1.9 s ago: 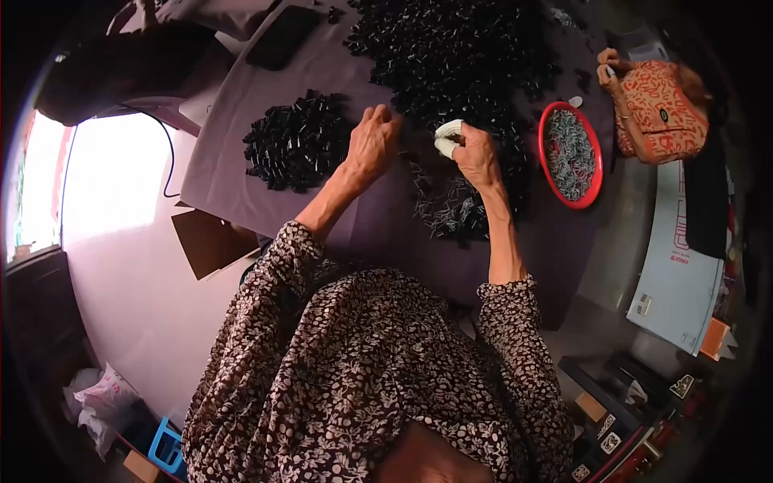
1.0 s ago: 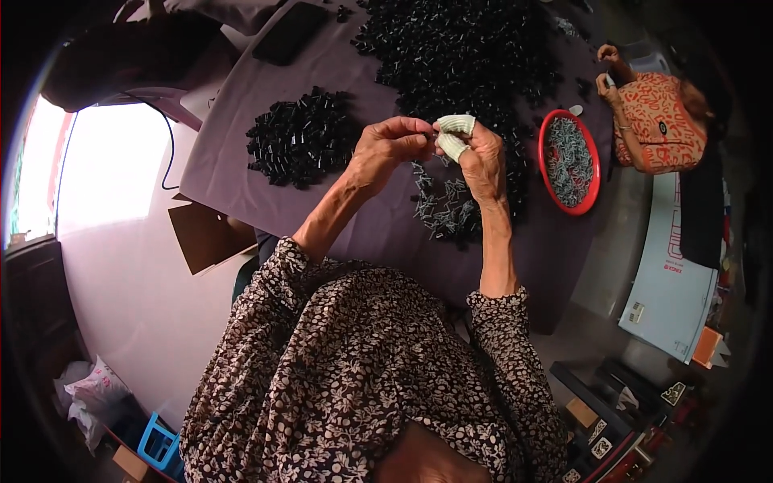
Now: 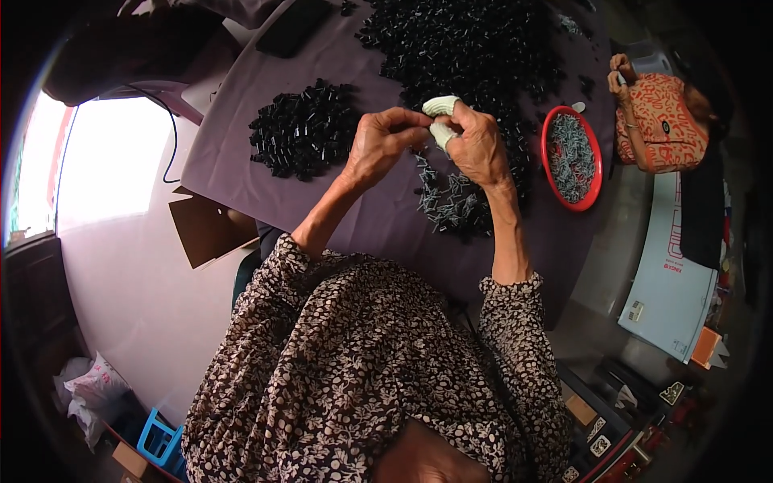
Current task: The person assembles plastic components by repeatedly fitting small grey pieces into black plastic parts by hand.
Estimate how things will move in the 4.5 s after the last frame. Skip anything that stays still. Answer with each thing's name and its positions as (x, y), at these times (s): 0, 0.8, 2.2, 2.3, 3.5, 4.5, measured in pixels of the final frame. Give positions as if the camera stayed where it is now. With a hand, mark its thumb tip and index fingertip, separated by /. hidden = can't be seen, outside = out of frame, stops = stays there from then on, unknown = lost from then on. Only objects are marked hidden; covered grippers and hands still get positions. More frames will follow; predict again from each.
small grey plastic piece: (432, 124) (405, 111) (434, 123) (433, 123) (412, 117) (437, 121)
left hand: (423, 131)/(428, 124) (399, 113)/(402, 109) (429, 127)/(433, 122) (427, 126)/(431, 122) (408, 122)/(412, 118) (432, 125)/(436, 120)
right hand: (436, 127)/(432, 105) (445, 120)/(442, 111) (446, 127)/(437, 117) (445, 125)/(437, 115) (436, 134)/(435, 126) (455, 124)/(449, 110)

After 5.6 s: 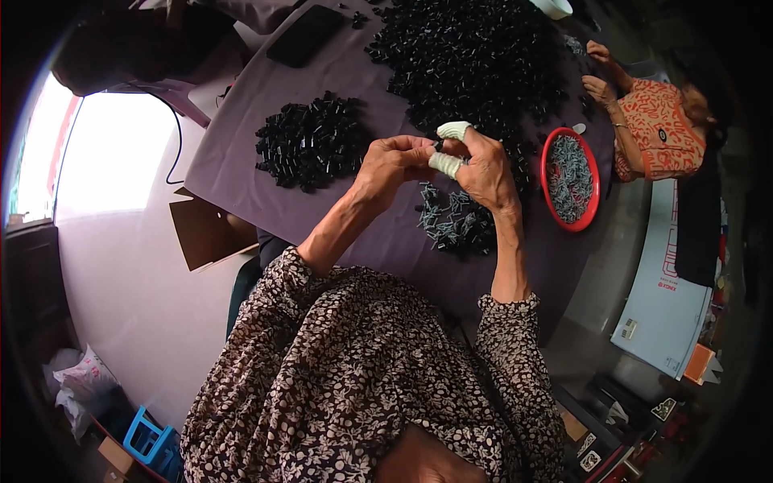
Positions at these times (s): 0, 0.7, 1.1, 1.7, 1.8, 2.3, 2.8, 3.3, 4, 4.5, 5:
small grey plastic piece: hidden hidden hidden hidden hidden hidden hidden (413, 154) (428, 164) (429, 169) (418, 162)
left hand: (430, 148)/(433, 151) (433, 161)/(435, 165) (425, 201)/(425, 204) (409, 188)/(410, 188) (381, 160)/(380, 155) (361, 146)/(361, 136) (410, 172)/(416, 164) (406, 154)/(411, 152) (421, 167)/(428, 161) (421, 173)/(426, 167) (411, 168)/(413, 163)
right hand: (437, 155)/(443, 133) (443, 171)/(445, 165) (433, 203)/(437, 205) (435, 204)/(442, 191) (472, 184)/(475, 172) (482, 178)/(485, 174) (452, 162)/(453, 156) (442, 157)/(439, 155) (436, 168)/(433, 144) (438, 174)/(431, 154) (457, 157)/(452, 147)

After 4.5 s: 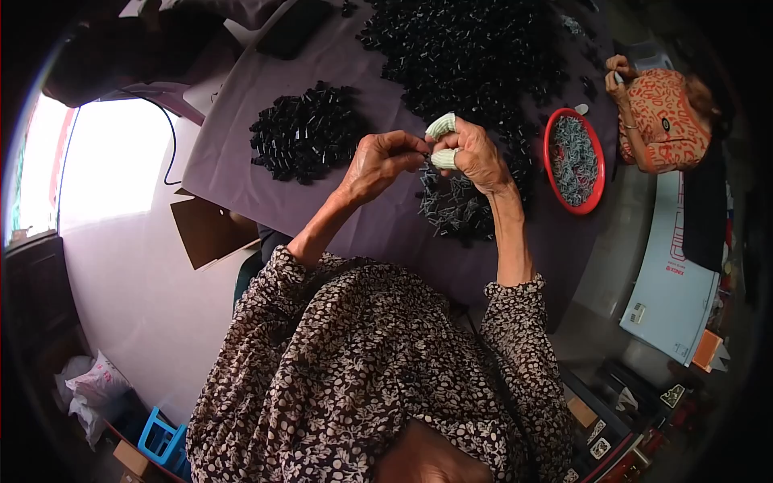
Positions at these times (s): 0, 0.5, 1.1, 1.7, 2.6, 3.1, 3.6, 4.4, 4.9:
small grey plastic piece: (428, 155) (416, 148) (422, 141) (453, 152) (450, 139) (450, 138) hidden hidden hidden
black plastic part: hidden hidden hidden (475, 148) (468, 134) (458, 134) (457, 128) (442, 141) hidden
left hand: (419, 159)/(424, 152) (409, 154)/(411, 149) (412, 143)/(414, 140) (446, 156)/(448, 151) (444, 142)/(447, 137) (444, 144)/(447, 139) (451, 138)/(451, 130) (435, 139)/(439, 143) (429, 195)/(428, 198)
right hand: (436, 159)/(429, 139) (456, 141)/(451, 131) (481, 163)/(483, 154) (483, 151)/(482, 142) (477, 137)/(473, 126) (465, 140)/(466, 125) (463, 134)/(464, 121) (451, 155)/(455, 140) (434, 200)/(442, 198)

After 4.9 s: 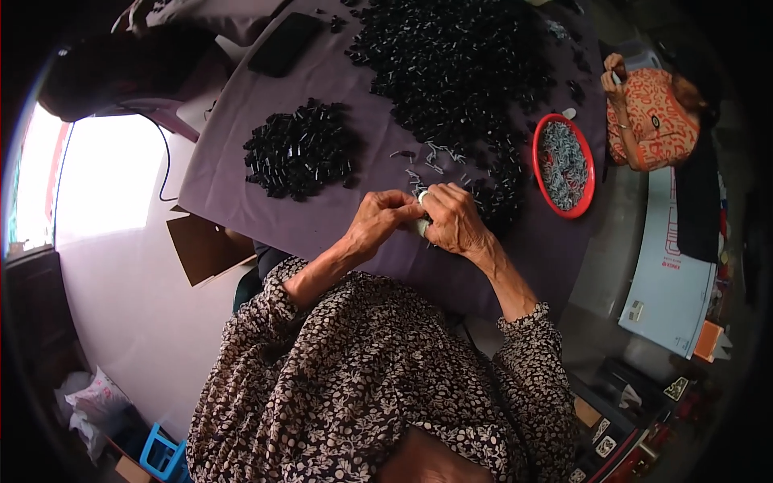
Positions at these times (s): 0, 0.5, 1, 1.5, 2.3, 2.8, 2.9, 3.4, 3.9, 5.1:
small grey plastic piece: hidden hidden hidden hidden hidden (395, 134) (405, 138) (417, 148) (423, 159) (408, 160)
left hand: (421, 208)/(421, 211) (418, 210)/(420, 212) (312, 151)/(311, 141) (384, 170)/(386, 161) (380, 126)/(385, 126) (387, 136)/(393, 132) (395, 140)/(402, 136) (408, 153)/(415, 147) (410, 170)/(422, 161) (401, 164)/(404, 162)
right hand: (426, 213)/(435, 210) (425, 220)/(435, 210) (470, 161)/(471, 154) (433, 157)/(433, 148) (408, 144)/(406, 138) (418, 144)/(414, 136) (422, 141)/(417, 132) (423, 151)/(419, 126) (426, 166)/(420, 144) (466, 151)/(467, 145)

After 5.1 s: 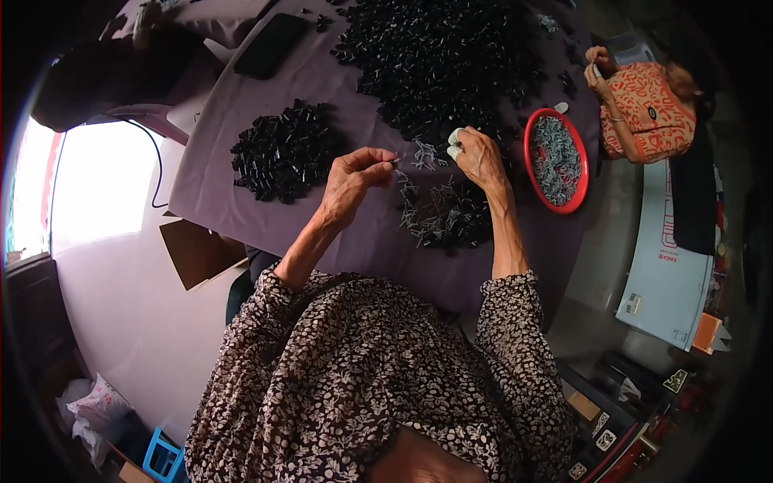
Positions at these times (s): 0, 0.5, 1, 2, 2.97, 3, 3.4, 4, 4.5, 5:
small grey plastic piece: (396, 159) (429, 141) (440, 109) (449, 113) hidden hidden hidden hidden hidden hidden
black plastic part: hidden (448, 145) (451, 136) (459, 110) (446, 113) (446, 114) (448, 118) (430, 131) hidden hidden
left hand: (389, 163)/(393, 161) (421, 145)/(425, 141) (437, 112)/(440, 105) (440, 117)/(447, 111) (442, 122)/(444, 115) (442, 122)/(444, 115) (440, 126)/(442, 119) (423, 130)/(427, 135) (411, 164)/(413, 169) (407, 198)/(407, 202)
right hand: (457, 148)/(458, 142) (452, 153)/(454, 143) (452, 126)/(455, 117) (476, 109)/(474, 98) (455, 112)/(455, 106) (455, 113)/(455, 107) (460, 119)/(458, 114) (434, 144)/(438, 124) (423, 171)/(423, 166) (405, 203)/(418, 201)

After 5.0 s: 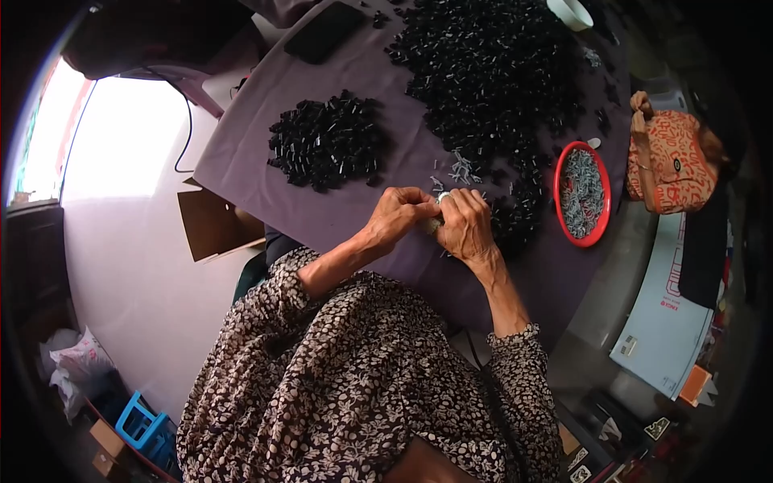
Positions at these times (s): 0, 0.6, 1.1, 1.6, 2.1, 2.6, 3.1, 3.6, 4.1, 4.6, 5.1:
small grey plastic piece: hidden hidden hidden hidden hidden hidden hidden (458, 182) (440, 183) (442, 169) (463, 168)
left hand: (437, 207)/(436, 211) (444, 237)/(441, 241) (337, 131)/(334, 122) (361, 144)/(363, 129) (453, 213)/(460, 183) (450, 227)/(456, 203) (449, 224)/(456, 205) (456, 185)/(455, 182) (432, 180)/(435, 181) (434, 167)/(438, 166) (454, 165)/(460, 162)
right hand: (434, 211)/(447, 212) (451, 234)/(460, 238) (515, 186)/(514, 178) (498, 178)/(500, 164) (505, 202)/(496, 186) (489, 166)/(482, 156) (469, 166)/(473, 165) (465, 187)/(463, 178) (469, 164)/(472, 155) (469, 166)/(473, 161) (472, 176)/(476, 168)

